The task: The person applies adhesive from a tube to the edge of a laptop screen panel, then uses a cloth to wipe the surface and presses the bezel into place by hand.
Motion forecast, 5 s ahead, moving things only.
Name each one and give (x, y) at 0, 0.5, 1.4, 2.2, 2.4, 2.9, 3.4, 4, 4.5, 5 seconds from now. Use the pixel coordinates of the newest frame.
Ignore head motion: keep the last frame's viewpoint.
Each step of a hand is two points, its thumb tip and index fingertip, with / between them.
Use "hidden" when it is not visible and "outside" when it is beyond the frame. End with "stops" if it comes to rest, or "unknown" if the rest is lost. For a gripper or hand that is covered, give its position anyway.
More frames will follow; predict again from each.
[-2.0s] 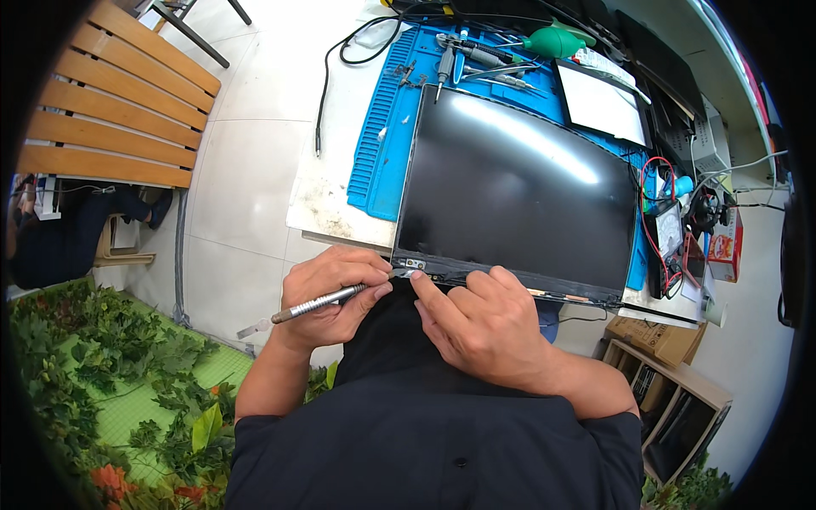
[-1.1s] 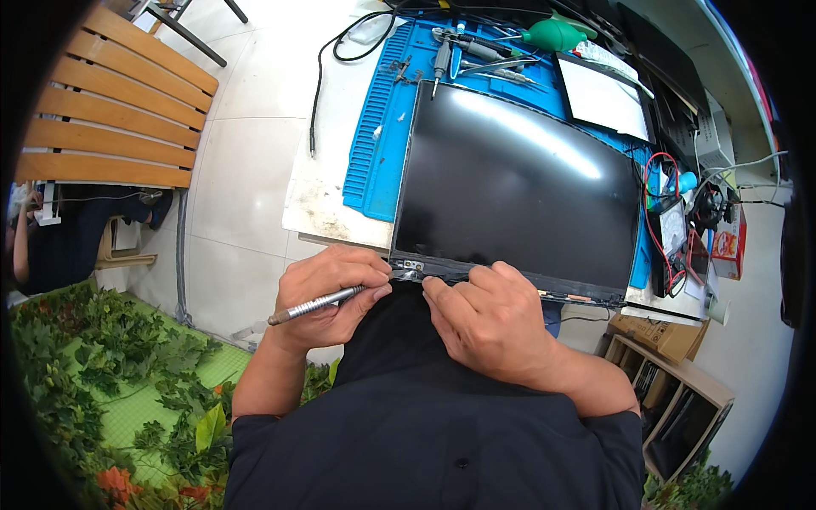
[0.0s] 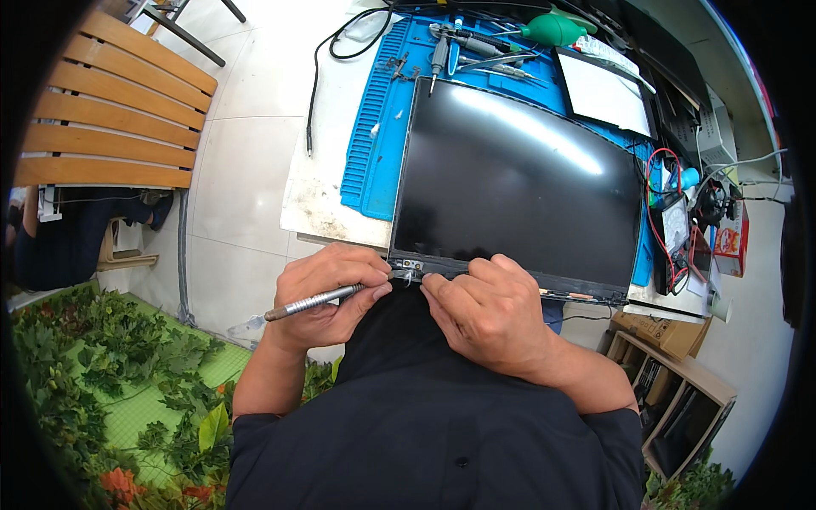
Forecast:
metal pry knife with flat blade: (316, 301) (321, 300) (320, 309) (323, 331) (319, 326) (314, 313) (313, 314) (316, 316) (308, 312) (316, 316)

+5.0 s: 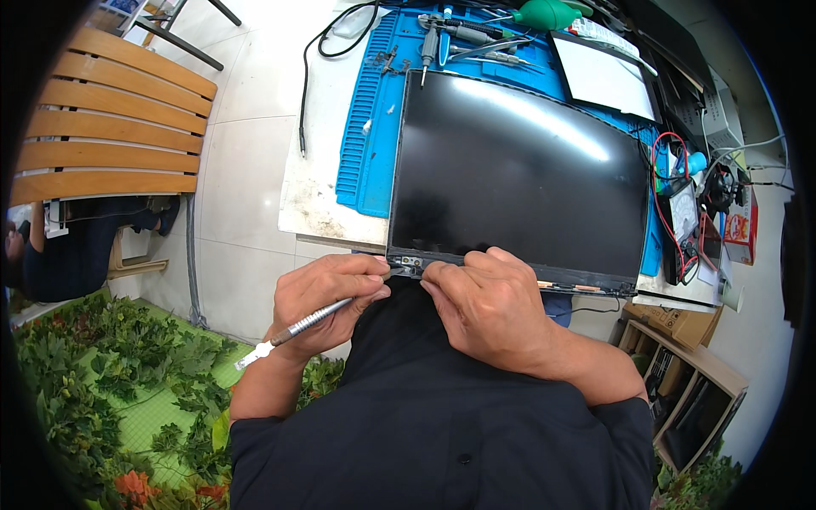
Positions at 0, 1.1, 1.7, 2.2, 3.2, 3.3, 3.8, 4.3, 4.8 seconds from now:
metal pry knife with flat blade: (316, 316) (315, 314) (320, 316) (307, 291) (302, 295) (302, 297) (304, 299) (309, 303) (307, 307)

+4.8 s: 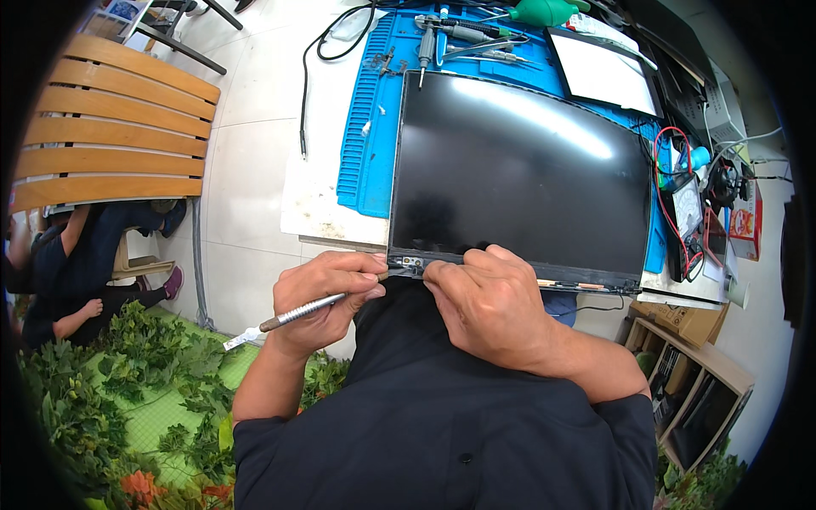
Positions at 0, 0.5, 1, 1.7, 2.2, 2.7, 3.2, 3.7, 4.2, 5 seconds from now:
metal pry knife with flat blade: (310, 307) (315, 310) (308, 305) (309, 305) (314, 308) (318, 301) (254, 168) (309, 83) (365, 121) (346, 120)
left hand: (381, 290)/(371, 280) (385, 288)/(376, 281) (379, 289)/(369, 277) (379, 290)/(369, 278) (383, 290)/(372, 281) (389, 289)/(382, 281) (315, 161)/(299, 140) (340, 98)/(339, 98) (363, 142)/(353, 133) (367, 156)/(358, 160)
right hand: (438, 287)/(437, 279) (435, 287)/(436, 279) (438, 289)/(436, 279) (441, 287)/(434, 276) (437, 290)/(438, 279) (435, 289)/(442, 281) (439, 287)/(443, 283) (438, 289)/(446, 283) (452, 283)/(459, 271) (393, 145)/(395, 145)

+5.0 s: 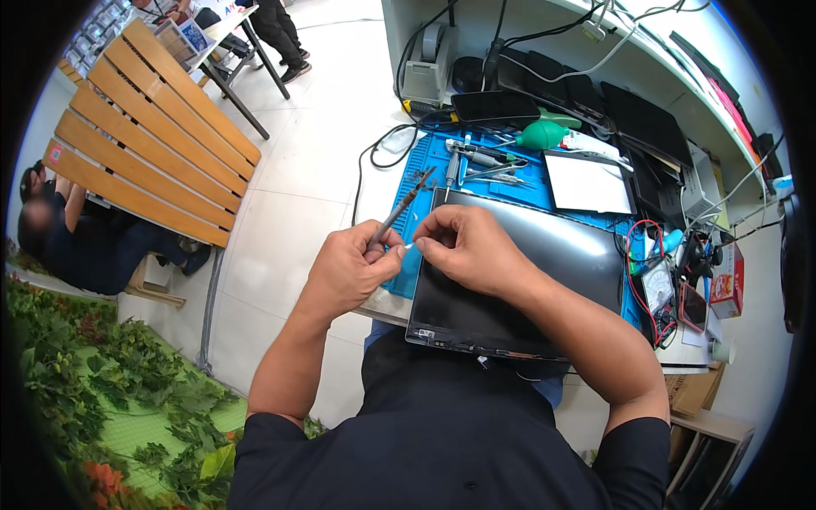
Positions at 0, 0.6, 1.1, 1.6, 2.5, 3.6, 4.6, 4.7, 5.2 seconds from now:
metal pry knife with flat blade: (389, 221) (385, 225) (389, 226) (382, 223) (369, 212) (357, 309) (363, 318) (364, 318) (385, 335)
left hand: (401, 251)/(393, 252) (397, 253)/(390, 256) (399, 254)/(393, 257) (388, 250)/(385, 254) (382, 237)/(395, 243) (409, 332)/(397, 316) (420, 340)/(407, 325) (421, 340)/(407, 325) (424, 346)/(416, 334)
right hand: (422, 245)/(422, 244) (419, 248)/(423, 248) (413, 253)/(418, 253) (427, 229)/(429, 227) (428, 253)/(429, 251) (443, 341)/(445, 337) (450, 357)/(449, 350) stops

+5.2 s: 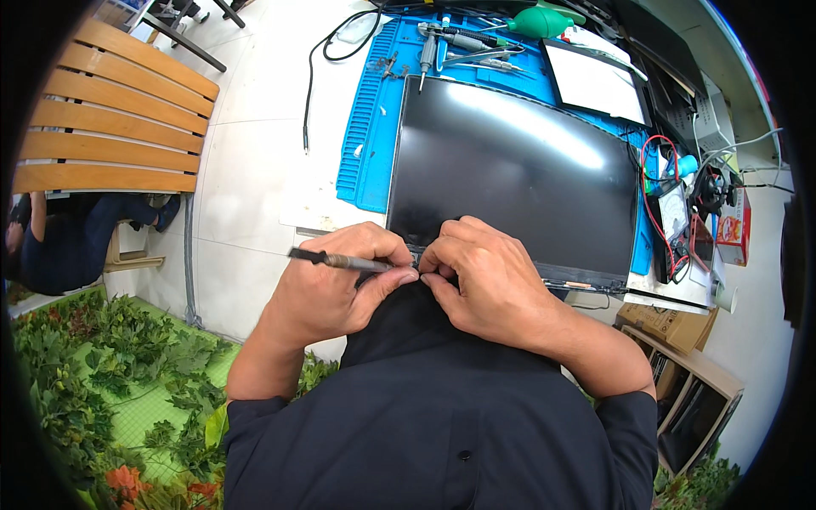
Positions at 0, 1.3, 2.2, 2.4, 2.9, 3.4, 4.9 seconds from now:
metal pry knife with flat blade: (354, 264) (332, 249) (323, 263) (320, 269) (334, 316) (321, 304) (322, 295)
left hand: (405, 273)/(394, 259) (400, 270)/(385, 251) (392, 273)/(373, 262) (393, 275)/(376, 266) (402, 291)/(390, 286) (396, 288)/(375, 284) (400, 285)/(380, 278)

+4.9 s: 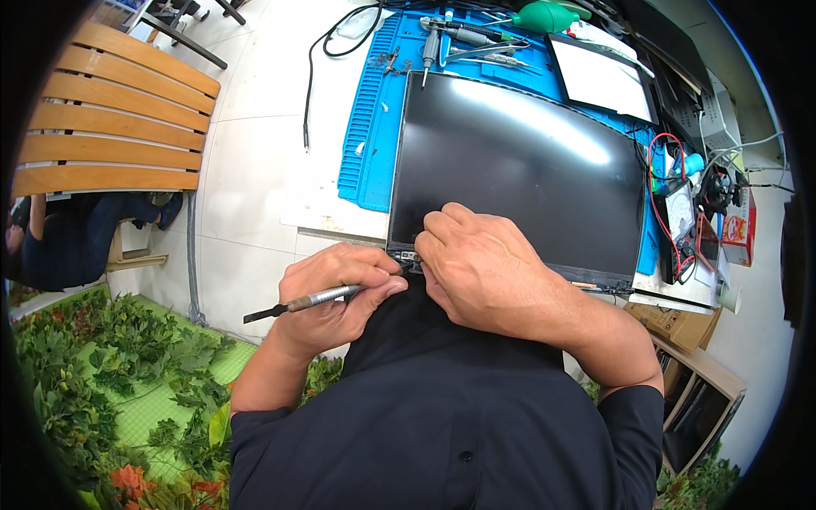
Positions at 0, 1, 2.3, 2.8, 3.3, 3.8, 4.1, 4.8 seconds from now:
metal pry knife with flat blade: (325, 296) (323, 291) (391, 46) (438, 19) stops
small white glue bottle: hidden hidden hidden hidden hidden hidden (755, 220) (372, 252)
left hand: (404, 285)/(384, 278) (403, 281)/(383, 273) (366, 91)/(366, 53) (394, 30)/(400, 17) (382, 22)/(383, 11) (384, 46)/(379, 38) (426, 65)/(422, 52) (390, 292)/(377, 222)
right hand: (441, 273)/(442, 262) (440, 272)/(443, 263) (467, 281)/(478, 274) (746, 277)/(747, 271) (727, 197)/(725, 197) (724, 197)/(727, 197) (743, 226)/(750, 228) (443, 286)/(457, 261)

